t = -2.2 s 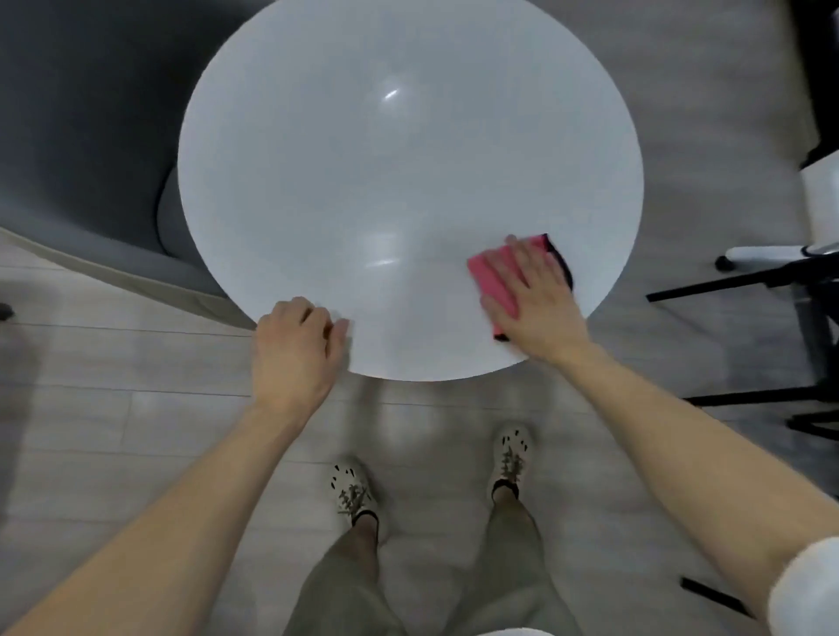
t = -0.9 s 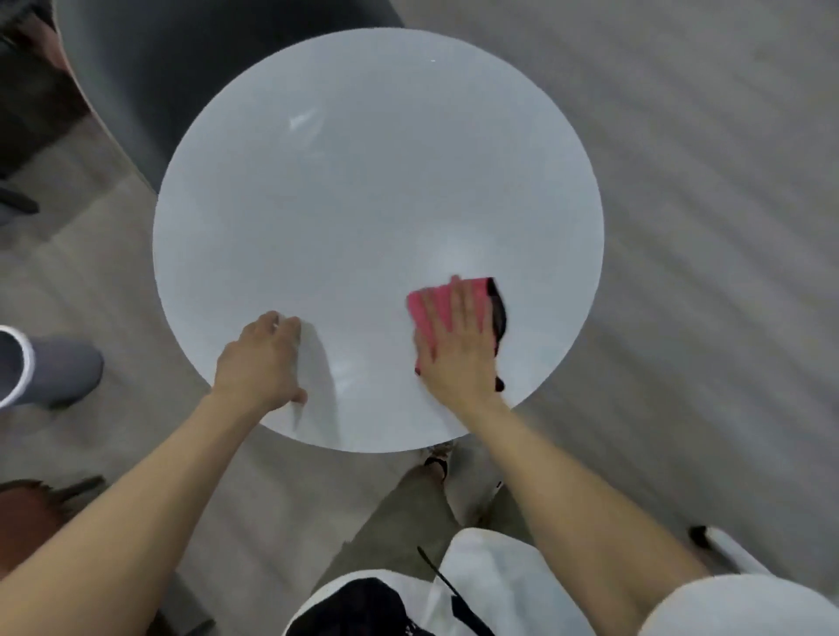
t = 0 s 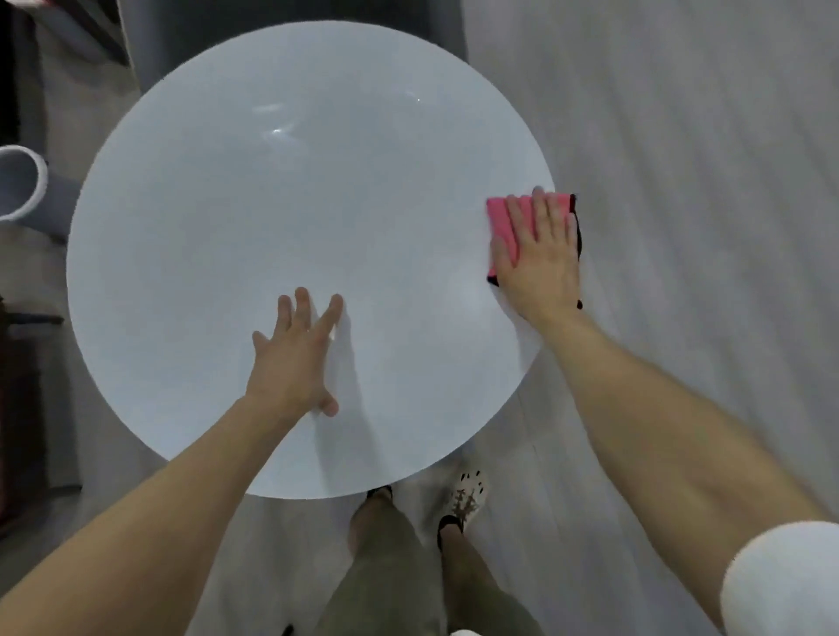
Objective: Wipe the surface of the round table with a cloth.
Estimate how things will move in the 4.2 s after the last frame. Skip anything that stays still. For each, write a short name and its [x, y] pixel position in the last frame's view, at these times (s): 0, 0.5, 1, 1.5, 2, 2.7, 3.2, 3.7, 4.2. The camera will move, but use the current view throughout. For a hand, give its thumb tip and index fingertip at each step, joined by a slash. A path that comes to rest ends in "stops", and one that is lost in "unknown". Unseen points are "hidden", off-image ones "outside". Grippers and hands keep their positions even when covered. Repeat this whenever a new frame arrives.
pink cloth with black trim: [534, 241] [504, 159] [472, 121] [427, 101] [403, 161] [302, 94] [285, 136] [269, 100] [252, 88]
left hand: [342, 413]/[333, 289] [339, 414]/[326, 290] [399, 317]/[323, 276] [454, 314]/[327, 301] [452, 306]/[321, 297] [447, 306]/[316, 292] [400, 283]/[299, 299] [268, 289]/[171, 266] [257, 245]/[140, 208]
right hand: [502, 233]/[516, 194] [475, 173]/[469, 132] [457, 143]/[430, 112] [428, 131]/[389, 113] [423, 182]/[384, 189] [283, 128]/[249, 103] [270, 174]/[238, 149] [249, 134]/[224, 100] [231, 116]/[213, 81]

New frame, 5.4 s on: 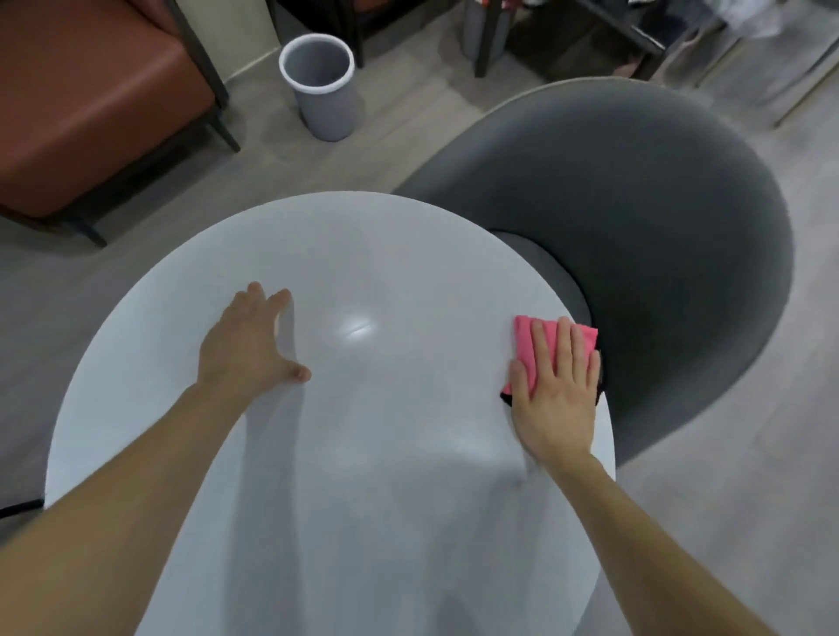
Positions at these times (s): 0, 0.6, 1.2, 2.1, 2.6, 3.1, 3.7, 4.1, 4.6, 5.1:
pink cloth with black trim: [552, 363] [358, 351] [543, 425] [524, 308] [517, 549] [402, 573] [346, 514] [304, 500] [271, 444] outside
left hand: [317, 372]/[281, 284] [209, 468]/[222, 465] [431, 414]/[415, 381] [429, 411]/[412, 376] [376, 549]/[369, 521] [277, 604]/[263, 576] [275, 595]/[248, 566] [276, 592]/[253, 564] outside outside
right hand: [526, 361]/[548, 324] [334, 374]/[325, 331] [513, 433]/[517, 385] [499, 322]/[499, 280] [482, 559]/[495, 505] [387, 608]/[365, 559] [348, 551]/[306, 518] [293, 542]/[253, 507] [230, 474]/[237, 414] outside

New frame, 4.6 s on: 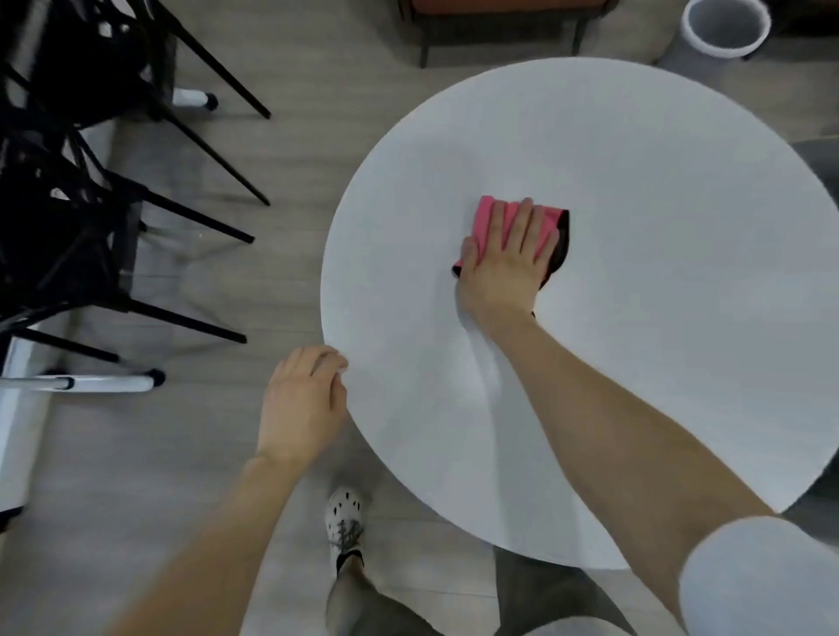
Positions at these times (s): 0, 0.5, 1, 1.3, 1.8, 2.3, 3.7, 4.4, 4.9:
pink cloth with black trim: [515, 244] [414, 421] [658, 475] [575, 340] [740, 406] [705, 442] outside outside outside
left hand: [329, 378]/[337, 366] [316, 403]/[328, 395] [423, 415]/[428, 397] [395, 387]/[397, 369] [558, 371]/[558, 352] [544, 392]/[547, 376] outside outside outside
right hand: [480, 235]/[511, 205] [383, 428]/[401, 385] [627, 447]/[674, 421] [542, 325]/[575, 296] [705, 407]/[727, 365] [667, 455]/[692, 408] outside outside outside

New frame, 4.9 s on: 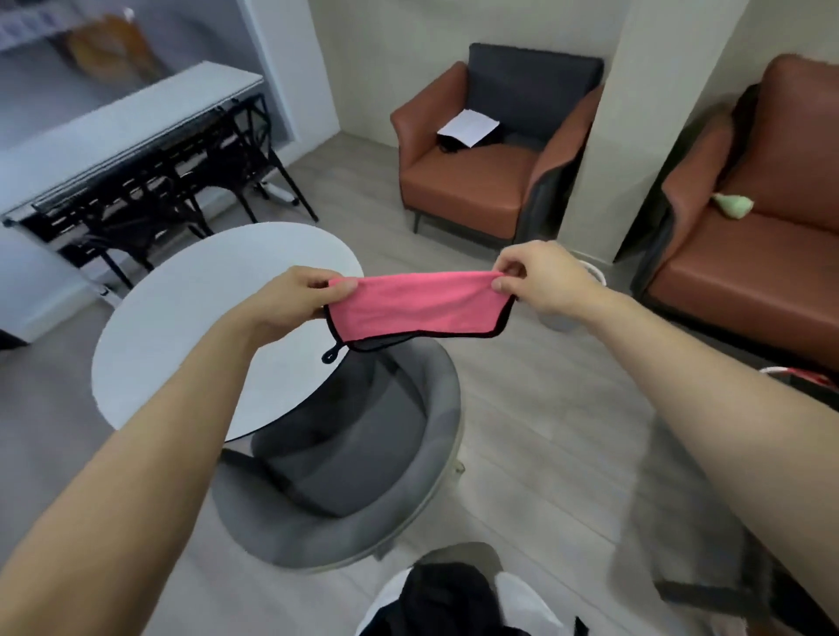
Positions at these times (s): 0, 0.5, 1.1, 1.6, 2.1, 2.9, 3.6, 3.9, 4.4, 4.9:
pink cloth with black trim: [417, 306] [393, 269] [432, 230] [416, 230] [367, 226] [344, 216] [386, 257] [355, 257] [353, 271] [355, 283]
left hand: [357, 286]/[344, 312] [344, 278]/[338, 272] [429, 206]/[420, 221] [398, 227]/[401, 217] [354, 229]/[344, 230] [343, 224]/[327, 216] [365, 313]/[327, 282] [354, 341]/[326, 284] [354, 338]/[331, 278] [355, 337]/[332, 276]
right hand: [495, 282]/[498, 281] [462, 233]/[446, 232] [432, 217]/[431, 210] [425, 225]/[383, 207] [362, 213]/[366, 208] [344, 204]/[341, 212] [381, 253]/[385, 249] [348, 253]/[354, 258] [358, 265]/[360, 252] [350, 278]/[361, 267]

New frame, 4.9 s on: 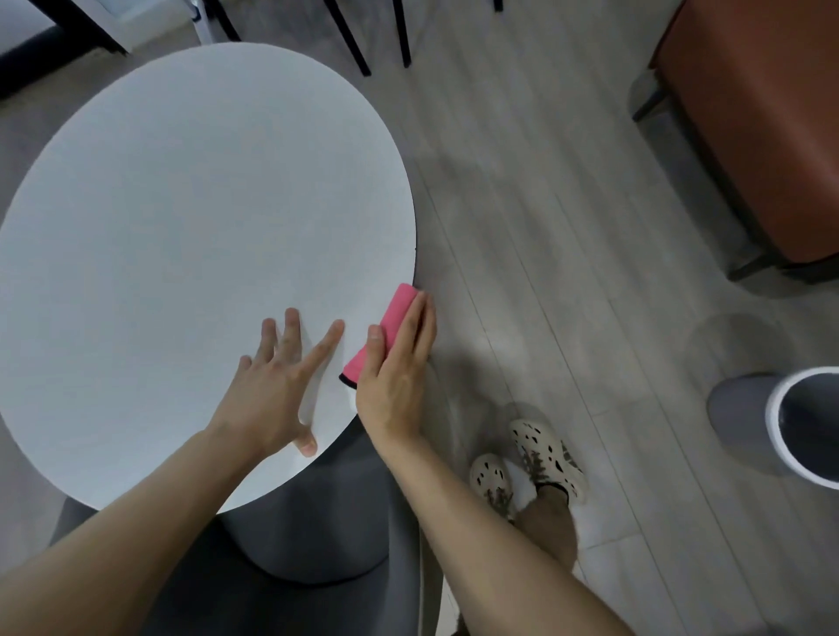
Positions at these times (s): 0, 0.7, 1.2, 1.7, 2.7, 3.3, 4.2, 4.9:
pink cloth with black trim: [383, 334] [405, 267] [401, 284] [411, 244] [390, 151] [347, 96] [229, 51] [213, 52]
left hand: [320, 446]/[339, 309] [319, 444]/[336, 309] [333, 307]/[334, 280] [340, 160]/[332, 133] [338, 173]/[321, 140] [299, 127]/[291, 122] [199, 95]/[177, 93] [205, 95]/[177, 104]
right hand: [377, 323]/[421, 293] [407, 241]/[426, 217] [405, 268]/[424, 231] [402, 226]/[420, 190] [378, 142]/[380, 103] [333, 86]/[323, 57] [219, 43]/[201, 38] [195, 53]/[177, 51]

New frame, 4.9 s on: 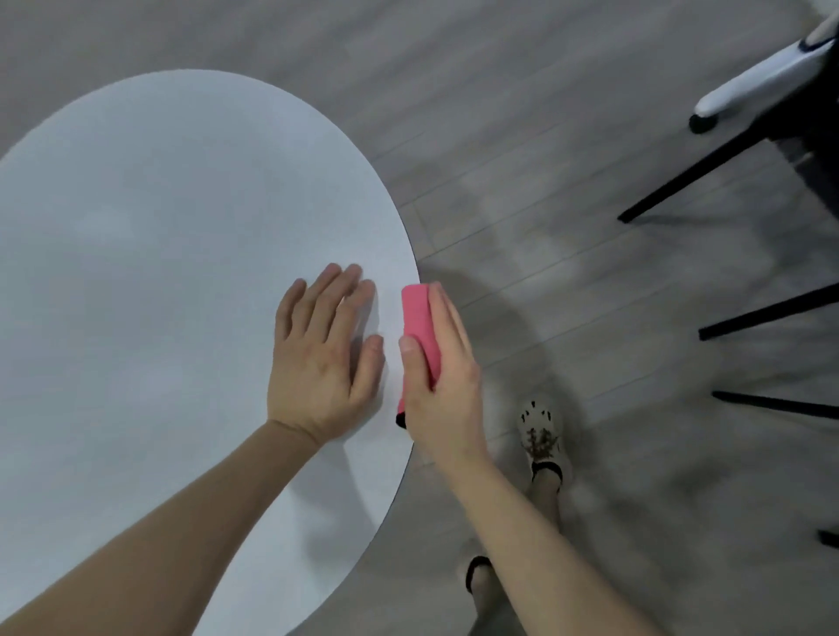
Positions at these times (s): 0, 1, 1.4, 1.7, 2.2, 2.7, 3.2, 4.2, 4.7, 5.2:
pink cloth with black trim: [418, 349] [370, 187] [250, 96] [267, 100] [248, 94] [221, 85] [176, 87] [98, 91] [53, 117] outside
left hand: [366, 331]/[361, 283] [215, 146]/[180, 137] [216, 144]/[176, 136] [218, 145]/[177, 138] [219, 143]/[179, 136] [224, 156]/[180, 142] [150, 143]/[134, 152] [51, 178]/[20, 201] stops
right hand: [406, 326]/[431, 277] [358, 181]/[348, 128] [240, 88]/[226, 61] [250, 92]/[236, 68] [234, 86]/[218, 68] [204, 80]/[181, 65] [160, 84]/[136, 77] [77, 96]/[65, 107] [32, 122]/[19, 139] outside

